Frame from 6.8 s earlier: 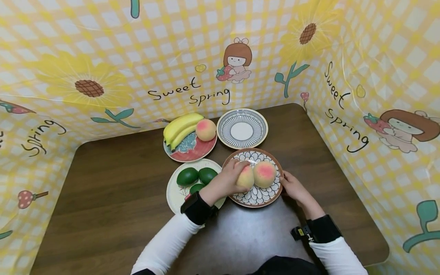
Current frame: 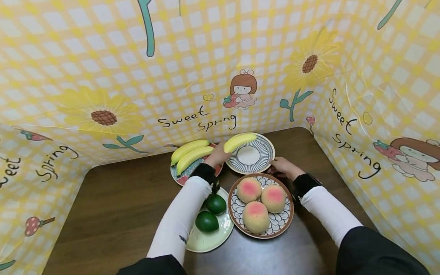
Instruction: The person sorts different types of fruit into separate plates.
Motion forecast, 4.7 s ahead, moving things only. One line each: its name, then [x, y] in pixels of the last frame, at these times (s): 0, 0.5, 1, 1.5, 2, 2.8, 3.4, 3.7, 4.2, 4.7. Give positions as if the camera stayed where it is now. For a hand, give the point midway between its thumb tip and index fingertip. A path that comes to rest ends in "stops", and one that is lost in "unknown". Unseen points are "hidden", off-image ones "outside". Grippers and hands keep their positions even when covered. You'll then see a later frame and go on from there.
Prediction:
yellow banana: [238, 141] [254, 153] stops
yellow banana: [192, 156] [192, 156] [192, 156] [199, 152] [203, 155] [211, 146] [248, 145] [250, 146] [244, 150] [244, 150]
yellow banana: [187, 148] [187, 148] [187, 148] [187, 148] [187, 148] [187, 148] [187, 148] [187, 148] [187, 148] [198, 150]
left hand: [225, 149] [240, 157] [240, 155] [192, 150] [192, 157] [201, 148] [233, 146] [236, 147] [222, 144] [187, 153]

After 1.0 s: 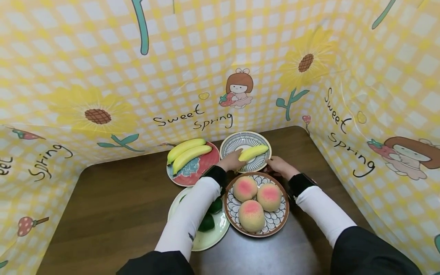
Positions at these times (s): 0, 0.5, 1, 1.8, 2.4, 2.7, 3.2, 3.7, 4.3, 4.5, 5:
yellow banana: [189, 155] [195, 151] [199, 154] [207, 145] [244, 144] [246, 145] [241, 149] stops
yellow banana: [184, 147] [184, 147] [184, 147] [184, 147] [184, 147] [184, 147] [184, 147] [193, 149] [193, 149] [194, 147] hidden
left hand: [237, 154] [188, 149] [189, 156] [197, 148] [230, 145] [233, 146] [218, 143] [184, 152] stops

